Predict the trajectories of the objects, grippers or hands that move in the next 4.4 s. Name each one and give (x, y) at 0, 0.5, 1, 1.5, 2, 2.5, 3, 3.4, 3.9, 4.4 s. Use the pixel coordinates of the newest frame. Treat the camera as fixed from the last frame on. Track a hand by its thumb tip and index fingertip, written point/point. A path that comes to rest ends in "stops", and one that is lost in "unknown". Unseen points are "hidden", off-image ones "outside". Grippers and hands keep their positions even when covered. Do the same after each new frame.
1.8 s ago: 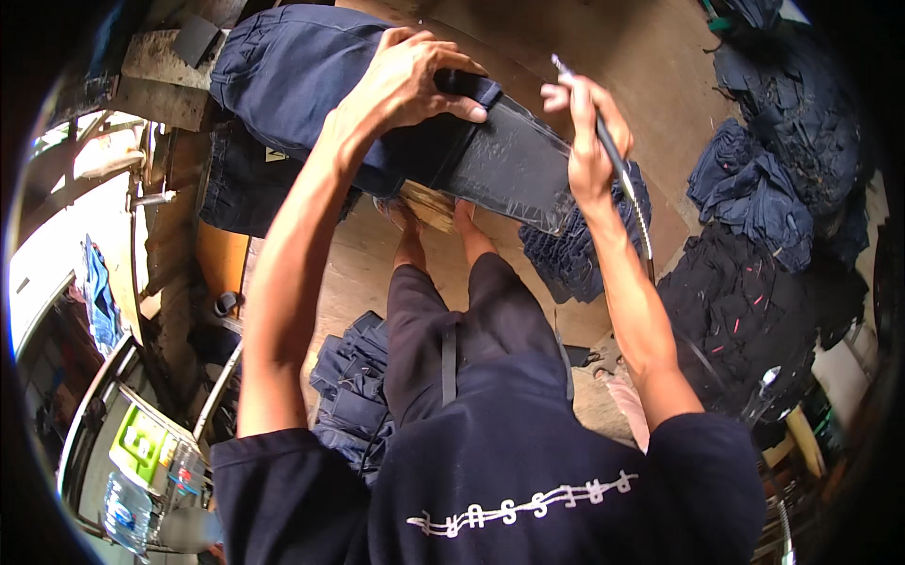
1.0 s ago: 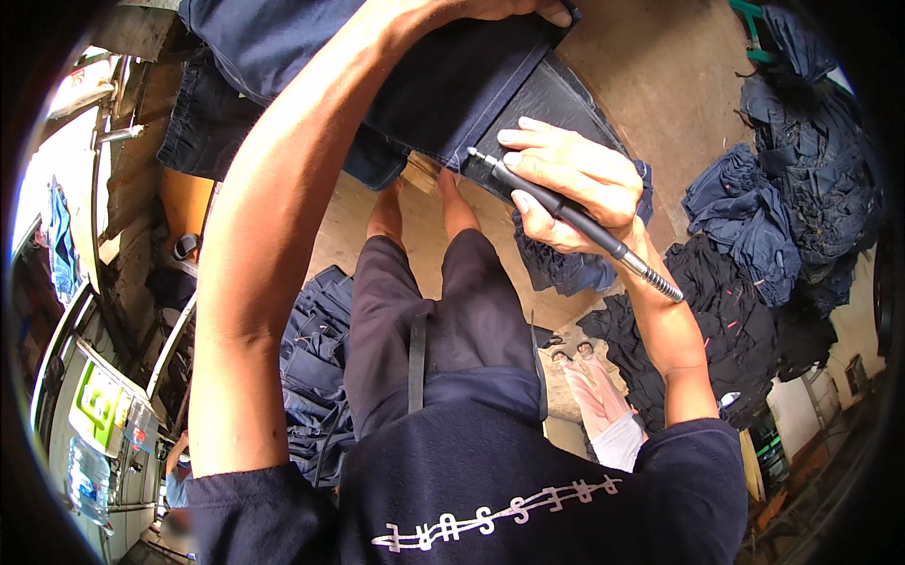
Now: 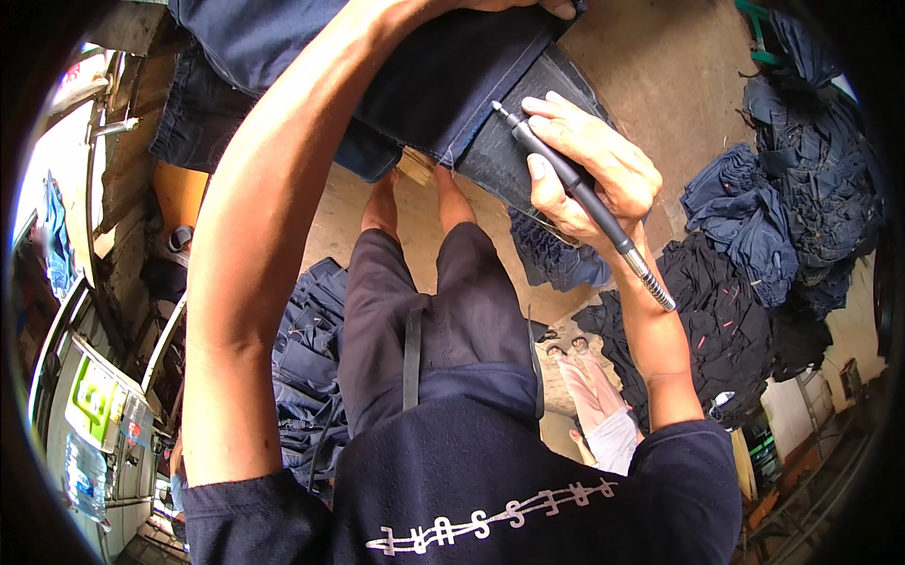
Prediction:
black pen-shaped rotary grinder: (568, 175) (559, 186) (574, 172) (578, 190) (542, 232) (535, 228) (544, 219) (554, 210) (566, 196) (572, 186)
navy denim shorts: (389, 59) (385, 52) (385, 45) (351, 24) (365, 66) (367, 73) (367, 75) (366, 71) (366, 60) (362, 65)
left hand: (565, 4)/outside (563, 6)/outside (561, 9)/outside (415, 152)/(398, 117) (430, 160)/(425, 154) (429, 158)/(425, 146) (429, 158)/(423, 150) (426, 157)/(420, 150) stops
right hand: (538, 149)/(540, 122) (529, 166)/(528, 137) (546, 144)/(549, 116) (550, 163)/(557, 128) (518, 208)/(510, 178) (512, 206)/(503, 178) (518, 191)/(515, 172) (531, 180)/(529, 149) (543, 162)/(545, 133) (549, 154)/(556, 126)

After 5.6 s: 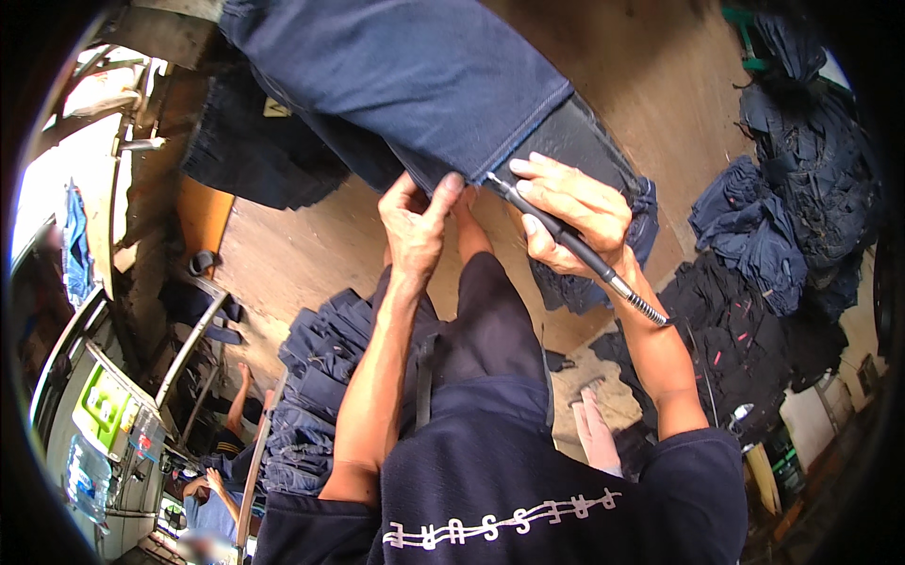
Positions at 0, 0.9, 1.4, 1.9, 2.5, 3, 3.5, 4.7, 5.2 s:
black pen-shaped rotary grinder: (557, 229) (603, 118) (605, 145) (775, 217) (536, 138) (389, 47) (369, 17) (418, 103) (389, 129)
navy denim shorts: (399, 85) (401, 43) (385, 83) (618, 185) (461, 62) (502, 89) (502, 89) (475, 51) (487, 39)
small dark rectangular pad: hidden outside outside outside outside outside (298, 37) (305, 66) (298, 68)
left hand: (459, 177)/(451, 175) (264, 41)/(252, 23) (244, 58)/(247, 58) (595, 100)/(580, 88) outside outside (271, 27)/(260, 7) (342, 113)/(314, 51) (311, 111)/(310, 53)
right hand: (533, 209)/(528, 189) (548, 86)/(577, 65) (577, 118)/(589, 103) (774, 174)/(783, 182) (467, 125)/(521, 89) (351, 49)/(371, 2) (363, 13)/outside (391, 110)/(389, 65) (373, 124)/(357, 93)

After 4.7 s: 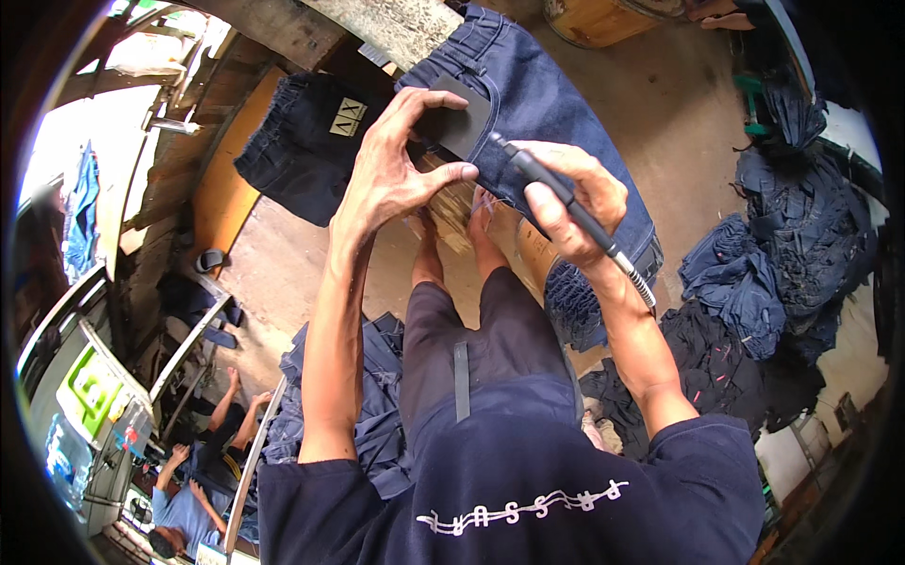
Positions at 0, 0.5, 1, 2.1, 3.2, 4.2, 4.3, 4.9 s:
black pen-shaped rotary grinder: (554, 188) (523, 198) (520, 196) (518, 189) (527, 183) (544, 171) (540, 163) (536, 162)
navy denim shorts: (544, 120) (557, 113) (563, 112) (562, 108) (560, 105) (549, 109) (546, 104) (551, 101)
left hand: (473, 168)/(456, 104) (448, 159)/(457, 107) (475, 167)/(459, 107) (470, 166)/(452, 106) (474, 162)/(459, 90) (496, 147)/(458, 79) (496, 146)/(458, 78) (489, 146)/(455, 80)
right hand: (531, 186)/(538, 151) (504, 188)/(500, 160) (506, 184)/(498, 159) (504, 183)/(499, 155) (513, 181)/(503, 148) (524, 163)/(522, 132) stops

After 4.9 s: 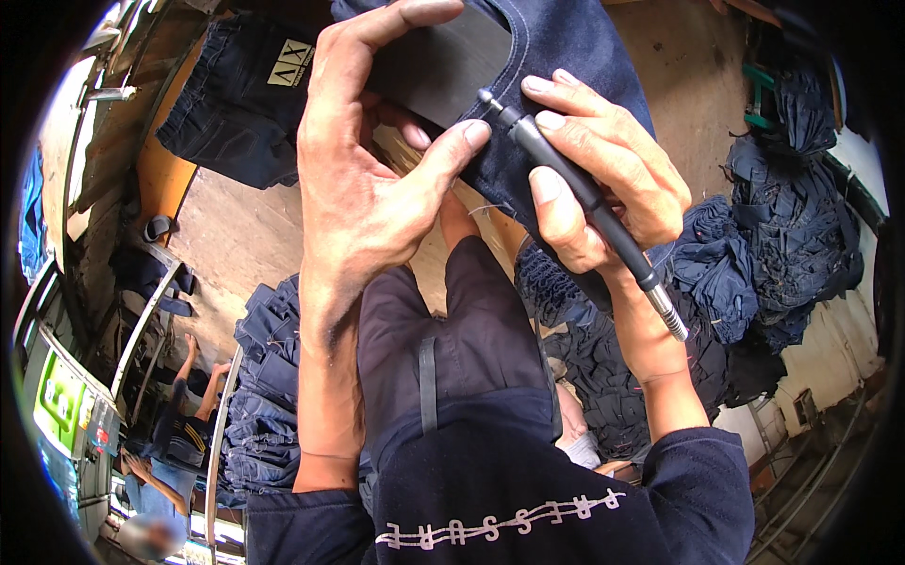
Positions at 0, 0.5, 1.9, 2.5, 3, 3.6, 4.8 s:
black pen-shaped rotary grinder: (573, 177) (574, 176) (592, 143) (601, 145) (674, 246) (639, 280) (609, 258)
navy denim shorts: (566, 59) (565, 56) (552, 48) (552, 57) (545, 92) (554, 108) (481, 31)
left hand: (490, 128)/(444, 12) (487, 131)/(444, 13) (486, 116)/outside (492, 108)/outside unknown
right hand: (543, 164)/(551, 109) (558, 162)/(566, 111) (561, 133)/(565, 78) (590, 142)/(601, 77) (673, 217)/(670, 195) (618, 226)/(672, 229) (582, 249)/(577, 206)

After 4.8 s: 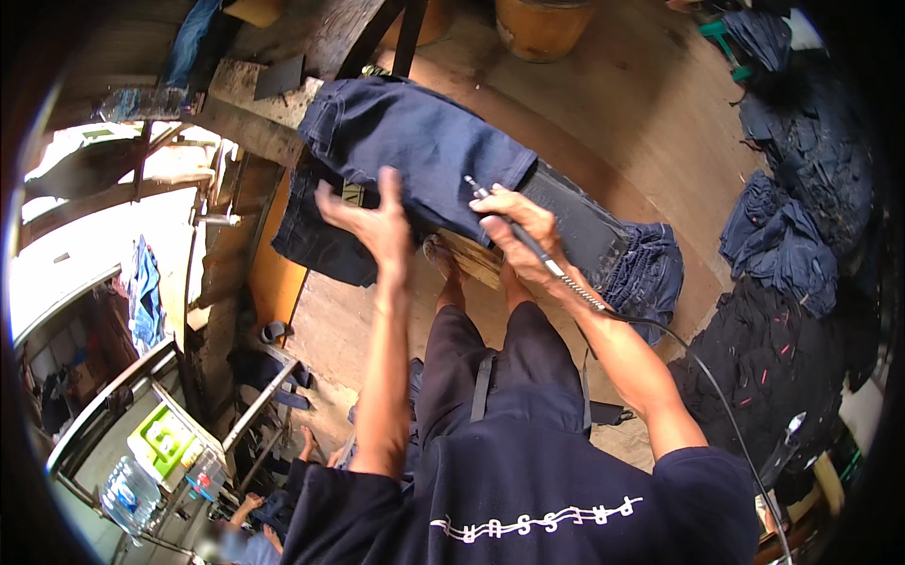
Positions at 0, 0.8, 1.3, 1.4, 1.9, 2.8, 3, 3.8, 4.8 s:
black pen-shaped rotary grinder: (513, 226) (539, 259) (537, 264) (538, 262) (543, 256) (537, 265) (542, 260) (549, 252) (564, 230)
navy denim shorts: (410, 148) (435, 180) (439, 186) (439, 187) (439, 186) (440, 186) (438, 185) (434, 179) (436, 176)
left hand: (395, 168)/(338, 178) (486, 236)/(459, 246) (482, 235)/(467, 231) stops
right hand: (483, 224)/(478, 206) (529, 248)/(520, 230) (525, 253)/(516, 239) (526, 252)/(517, 239) (532, 245)/(524, 232) (525, 254)/(516, 239) (530, 249)/(522, 235) (537, 241)/(528, 226) (553, 222)/(546, 201)

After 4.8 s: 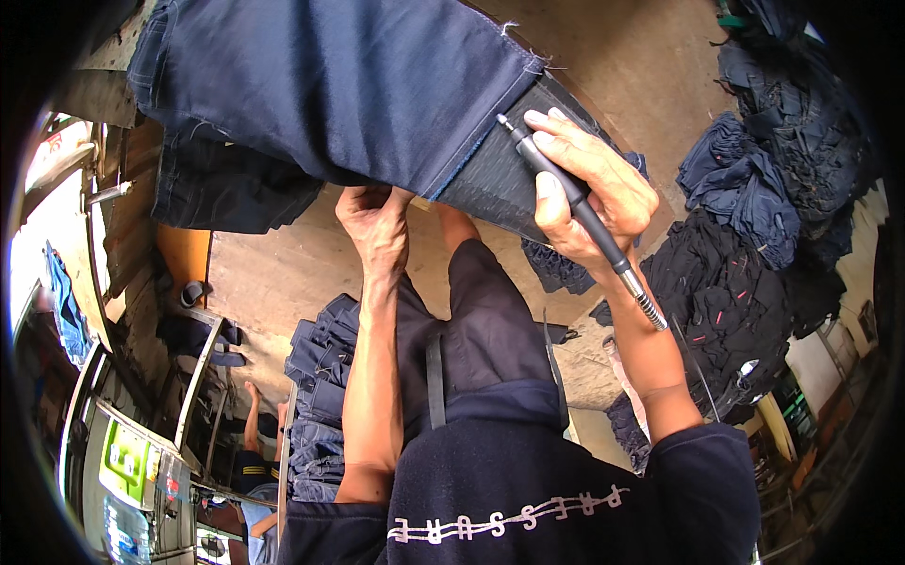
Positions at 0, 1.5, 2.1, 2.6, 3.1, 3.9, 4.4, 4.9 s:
black pen-shaped rotary grinder: (568, 188) (582, 169) (565, 194) (556, 211) (468, 204) (645, 134) (405, 117) (373, 152)
navy denim shorts: (339, 88) (342, 92) (344, 96) (343, 98) (318, 44) (393, 103) (355, 48) (309, 67)
left hand: (410, 174)/(390, 164) (411, 175)/(391, 164) (409, 173)/(390, 164) (410, 175)/(393, 169) (228, 111)/(226, 93) (441, 17)/outside (317, 124)/(227, 47) (304, 145)/(229, 48)
right hand: (548, 170)/(541, 133) (559, 145)/(564, 115) (541, 179)/(534, 143) (535, 189)/(527, 156) (440, 212)/(446, 187) (601, 95)/(613, 81) (372, 110)/(360, 70) (353, 143)/(332, 118)

